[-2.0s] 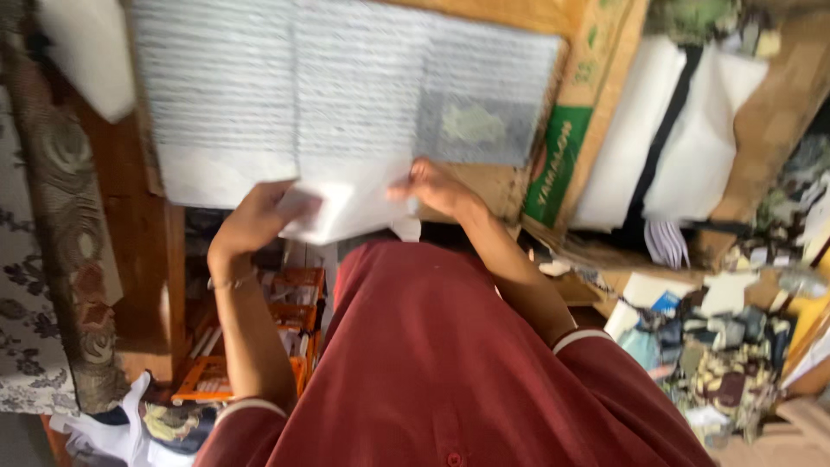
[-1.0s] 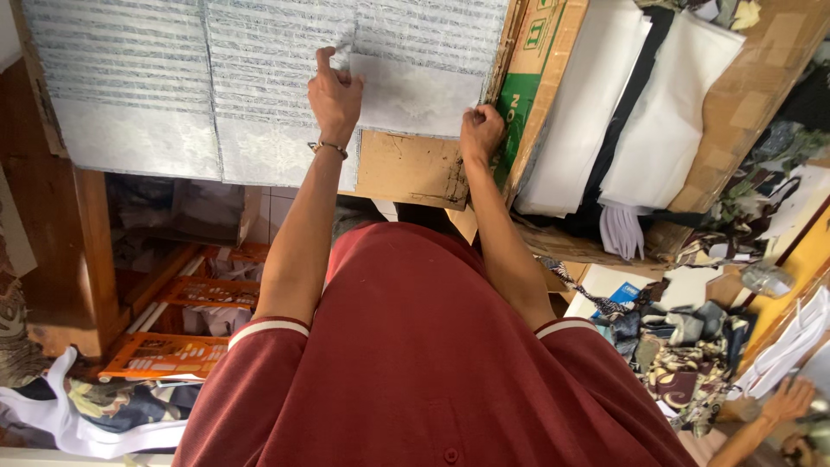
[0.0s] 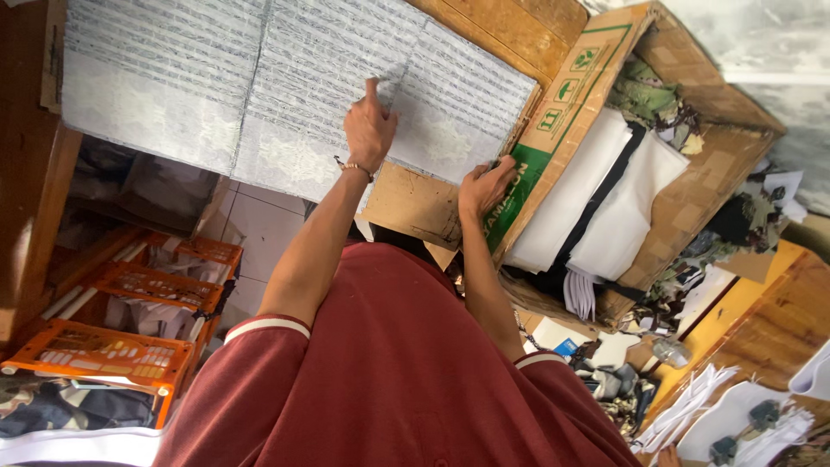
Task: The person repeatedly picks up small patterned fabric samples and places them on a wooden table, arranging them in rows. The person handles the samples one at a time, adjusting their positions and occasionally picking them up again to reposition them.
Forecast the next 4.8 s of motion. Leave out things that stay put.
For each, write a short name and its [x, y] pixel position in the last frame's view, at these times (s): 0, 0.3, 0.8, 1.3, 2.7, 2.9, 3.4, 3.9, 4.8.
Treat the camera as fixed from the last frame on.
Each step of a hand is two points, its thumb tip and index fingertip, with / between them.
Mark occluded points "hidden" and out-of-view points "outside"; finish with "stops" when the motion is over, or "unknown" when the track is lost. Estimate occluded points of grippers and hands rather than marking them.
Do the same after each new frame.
blue-green patterned fabric piece: hidden hidden outside outside outside outside [543, 114] [417, 184] [436, 143]
left hand: [395, 115]/[378, 83] [395, 136]/[394, 113] [243, 81]/[222, 47] [97, 11]/outside outside outside [546, 175]/[550, 161] [416, 160]/[412, 156] [408, 123]/[403, 120]
right hand: [485, 164]/[501, 159] [434, 131]/[443, 118] outside outside outside outside [539, 161]/[573, 117] [475, 220]/[476, 201] [495, 162]/[508, 150]

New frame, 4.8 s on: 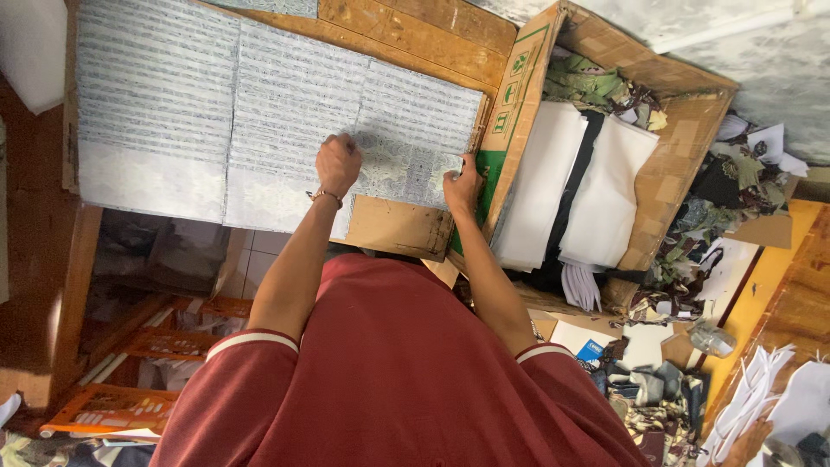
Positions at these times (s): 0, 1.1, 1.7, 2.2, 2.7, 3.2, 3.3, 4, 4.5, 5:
blue-green patterned fabric piece: [402, 169] [440, 185] [440, 185] [440, 185] [440, 185] hidden hidden hidden hidden hidden
white translucent fabric sheet: [32, 52] [32, 52] [26, 64] [209, 181] [380, 226] [421, 190] [422, 190] [429, 191] [427, 200] [427, 200]
left hand: [356, 149]/[352, 147] [22, 94]/[19, 102] outside/[13, 113] [148, 206]/[159, 202] [357, 206]/[347, 204] [389, 164]/[384, 143] [389, 163]/[382, 141] [388, 165]/[377, 141] [317, 176]/[298, 161] [164, 158]/[144, 150]
right hand: [452, 171]/[461, 157] [368, 195]/[374, 186] [330, 175]/[338, 169] [238, 161]/[254, 111] [418, 223]/[416, 214] [466, 191]/[475, 180] [467, 191]/[479, 177] [478, 196]/[494, 174] [420, 157]/[423, 146] [215, 21]/outside

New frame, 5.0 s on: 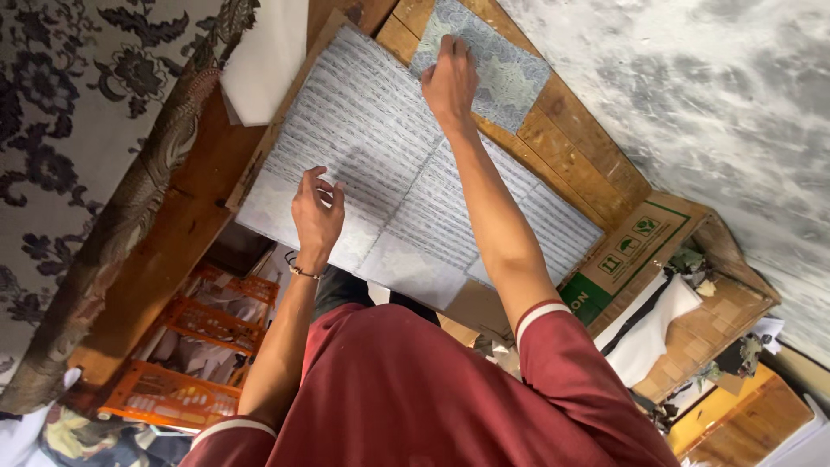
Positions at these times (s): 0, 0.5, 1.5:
blue-green patterned fabric piece: [485, 67] [497, 85] [428, 257]
left hand: [341, 186]/[326, 171] [358, 162]/[346, 149] [542, 371]/[551, 358]
right hand: [436, 69]/[444, 45] [456, 67]/[459, 67] [511, 343]/[525, 312]

